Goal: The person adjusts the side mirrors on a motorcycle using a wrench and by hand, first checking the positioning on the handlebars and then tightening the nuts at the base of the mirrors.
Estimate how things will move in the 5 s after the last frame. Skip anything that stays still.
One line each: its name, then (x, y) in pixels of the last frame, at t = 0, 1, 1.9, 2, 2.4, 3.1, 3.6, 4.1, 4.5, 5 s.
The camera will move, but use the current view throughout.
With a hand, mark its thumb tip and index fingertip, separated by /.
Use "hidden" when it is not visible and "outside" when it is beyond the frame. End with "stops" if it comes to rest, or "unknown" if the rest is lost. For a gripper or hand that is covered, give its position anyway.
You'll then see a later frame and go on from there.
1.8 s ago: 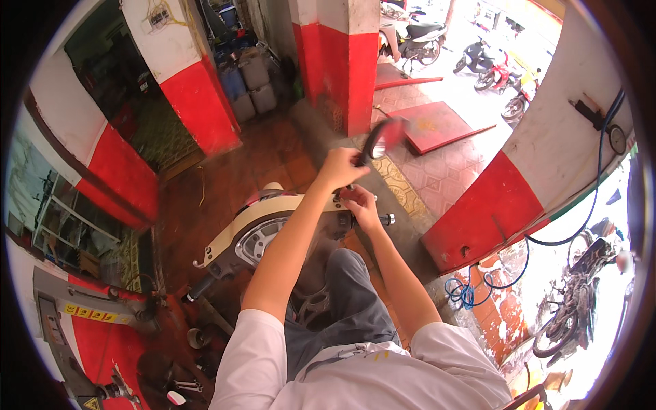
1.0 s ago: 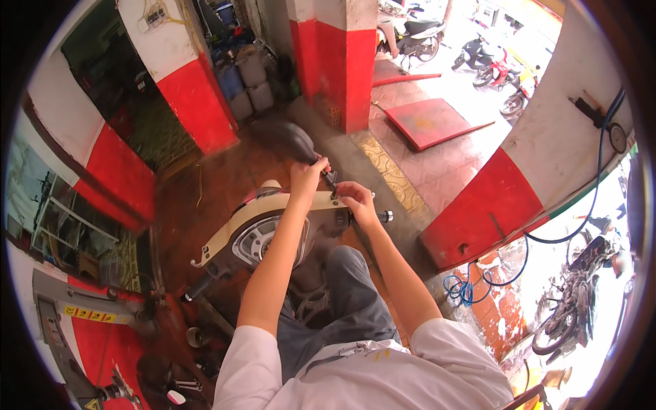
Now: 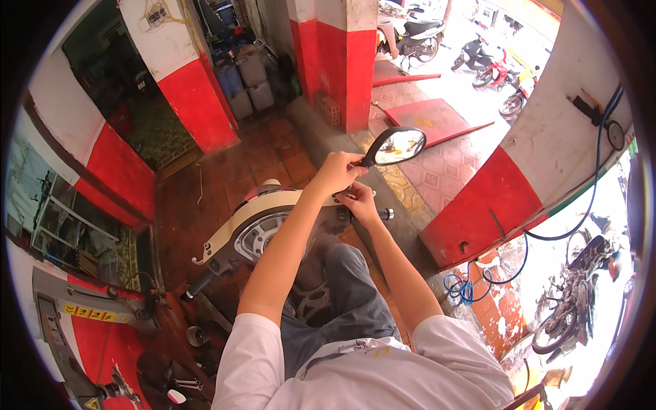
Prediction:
black oval side mirror: (397, 147) (337, 120) (393, 153) (393, 153) (393, 153) (393, 153) (393, 153) (393, 153) (393, 153) (399, 149)
larger silver wrench: hidden hidden hidden hidden (189, 378) (189, 378) (188, 365) (214, 334) (287, 271) (362, 209)
left hand: (363, 170)/(366, 158) (344, 156)/(337, 154) (288, 240)/(290, 231) (264, 274)/(267, 268) (206, 367)/(210, 363) (201, 373)/(203, 369) (212, 366)/(209, 364) (261, 353)/(258, 348) (275, 294)/(275, 293) (345, 177)/(346, 172)
right hand: (338, 196)/(336, 185) (336, 195)/(336, 188) (308, 246)/(306, 243) (276, 281)/(272, 279) (247, 368)/(244, 367) (253, 358)/(252, 356) (239, 355)/(233, 351) (235, 339)/(236, 344) (310, 276)/(308, 282) (369, 219)/(371, 213)

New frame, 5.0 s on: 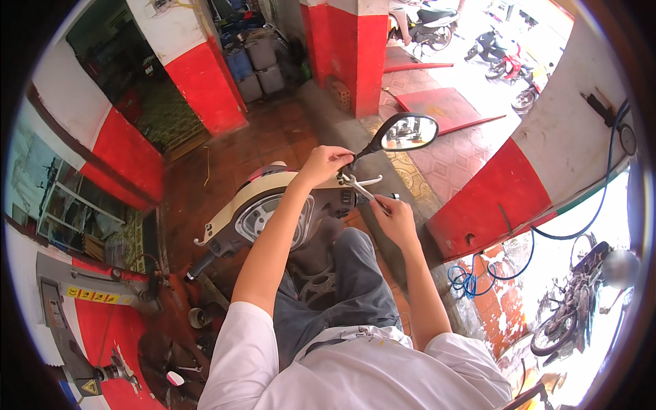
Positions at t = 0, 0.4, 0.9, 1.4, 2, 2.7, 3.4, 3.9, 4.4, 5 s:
larger silver wrench: (366, 193) (365, 188) (368, 189) (256, 279) (188, 358) (190, 361) (185, 364) (185, 364) (185, 364) hidden
smaller silver wrench: (189, 369) (189, 369) (189, 369) (189, 369) (189, 369) (189, 369) (192, 374) (210, 359) (241, 302) (365, 197)
left hand: (350, 160)/(352, 155) (373, 157)/(371, 156) (370, 155)/(366, 158) (246, 270)/(257, 270) (206, 359)/(207, 353) (204, 359)/(203, 351) (207, 369)/(209, 365) (224, 361)/(226, 358) (218, 289)/(237, 289) (354, 153)/(351, 147)
right hand: (374, 204)/(376, 198) (372, 195)/(373, 191) (379, 197)/(379, 193) (286, 275)/(279, 279) (233, 340)/(230, 336) (259, 341)/(252, 343) (254, 349)/(248, 350) (221, 325)/(220, 330) (267, 283)/(261, 298) (370, 203)/(370, 197)

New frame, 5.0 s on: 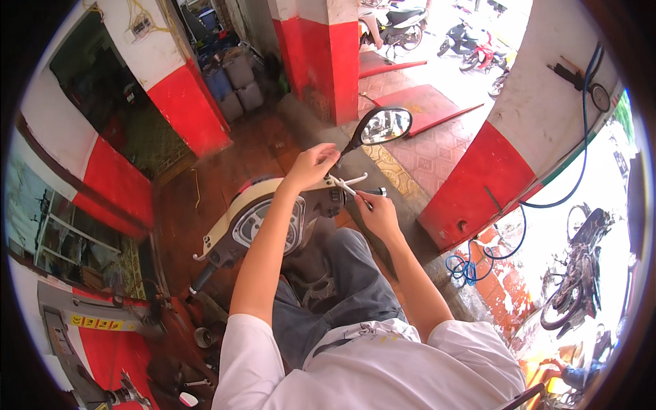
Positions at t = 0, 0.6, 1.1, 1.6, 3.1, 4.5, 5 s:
smaller silver wrench: (352, 192) (346, 182) (341, 183) (348, 172) (342, 182) stops
left hand: (337, 154)/(334, 149) (358, 142)/(355, 151) stops
right hand: (358, 199)/(357, 194) (350, 187)/(347, 182) (343, 190)/(342, 187) (347, 174)/(346, 171) (345, 185)/(342, 183) (341, 180)/(353, 190) (338, 181)/(356, 190)

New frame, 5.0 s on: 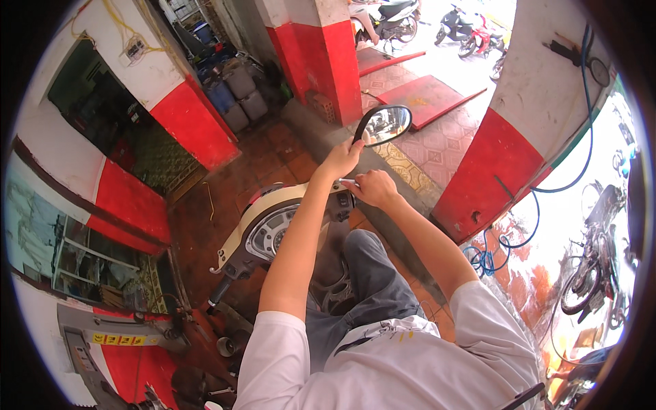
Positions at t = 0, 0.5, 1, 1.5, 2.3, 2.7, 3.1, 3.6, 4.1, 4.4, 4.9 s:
smaller silver wrench: (348, 182) (367, 186) (355, 182) (346, 182) (341, 174) (339, 172) (343, 177) (351, 183) (261, 338) (259, 373) (263, 370)
left hand: (361, 141)/(359, 151) (351, 157)/(354, 157) (345, 165)/(345, 162) (343, 169)/(345, 167) (339, 172)/(344, 172) (339, 173)/(334, 168) (338, 177)/(335, 173) (325, 174)/(326, 171) (248, 337)/(246, 331) (244, 379)/(245, 374) (235, 400)/(240, 404)
right hand: (345, 184)/(365, 190) (366, 188)/(375, 196) (350, 182)/(351, 176) (344, 187)/(345, 178) (334, 185)/(342, 171) (335, 184)/(340, 171) (337, 187)/(342, 183) (345, 192)/(337, 196) (266, 340)/(263, 345) (267, 371)/(270, 377) (270, 371)/(275, 375)

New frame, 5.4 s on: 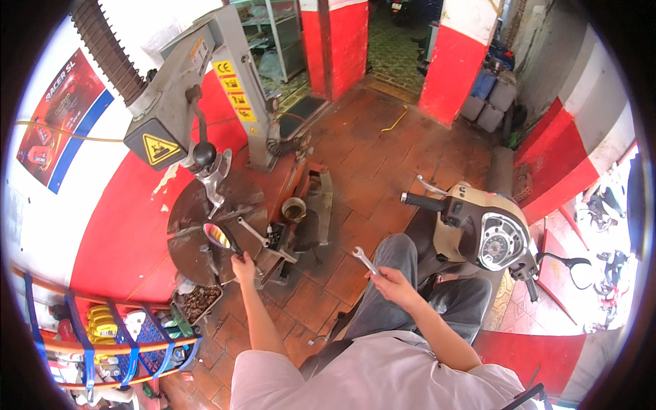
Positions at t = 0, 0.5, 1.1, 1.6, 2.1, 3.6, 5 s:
black oval side mirror: (217, 236) (329, 222) (414, 126) (419, 119) (423, 166) (455, 112) (434, 111)
smaller silver wrench: (369, 264) (429, 233) (492, 180) stops
left hand: (246, 252)/(240, 255) (365, 253)/(358, 242) (438, 159)/(429, 145) (447, 156)/(433, 145) (456, 173)/(448, 164) (460, 140)/(465, 145) (456, 152)/(452, 154)
right hand: (372, 276)/(366, 279) (431, 246)/(427, 251) (496, 189)/(496, 196) (497, 191)/(498, 197) (496, 192)/(497, 195) (502, 192)/(501, 195) (501, 192)/(500, 195)

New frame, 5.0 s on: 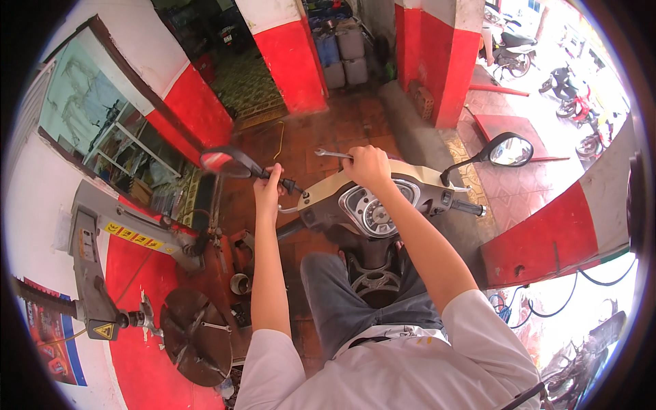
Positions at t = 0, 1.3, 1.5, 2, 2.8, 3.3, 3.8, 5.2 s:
black oval side mirror: (228, 162) (307, 199) (328, 117) (306, 198) (335, 126) (332, 173) (263, 219) (231, 166)
left hand: (279, 168)/(282, 170) (305, 191)/(300, 183) (313, 158)/(307, 158) (310, 185)/(303, 183) (320, 158)/(308, 157) (317, 176)/(311, 177) (295, 183)/(289, 183) (262, 159)/(269, 178)

